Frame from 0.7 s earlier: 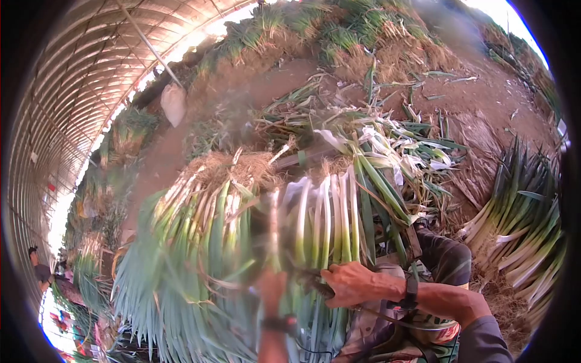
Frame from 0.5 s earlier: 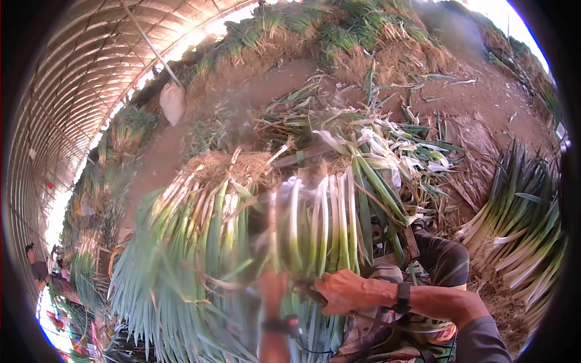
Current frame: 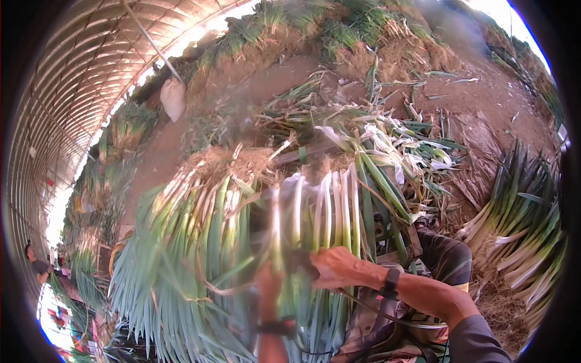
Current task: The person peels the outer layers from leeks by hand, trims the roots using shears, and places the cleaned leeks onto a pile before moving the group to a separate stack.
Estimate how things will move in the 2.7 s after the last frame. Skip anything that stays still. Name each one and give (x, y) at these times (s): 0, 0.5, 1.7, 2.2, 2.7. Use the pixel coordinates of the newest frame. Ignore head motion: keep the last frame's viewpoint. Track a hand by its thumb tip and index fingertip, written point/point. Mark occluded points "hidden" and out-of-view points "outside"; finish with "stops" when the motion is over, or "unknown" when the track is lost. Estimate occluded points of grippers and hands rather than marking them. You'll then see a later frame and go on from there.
leek with white stalk and green leaves: (276, 254) (278, 255) (274, 241) (265, 251) (290, 251)
dark handheld trimming tool with hose: (303, 264) (314, 292) (289, 226) (304, 276) (335, 253)
left hand: (280, 272)/(268, 262) (282, 271)/(269, 262) (283, 270)/(273, 266) (277, 264)/(264, 257) (292, 258)/(286, 254)
right hand: (317, 285)/(321, 267) (328, 311)/(330, 291) (301, 241)/(306, 238) (322, 289)/(322, 272) (346, 274)/(344, 252)

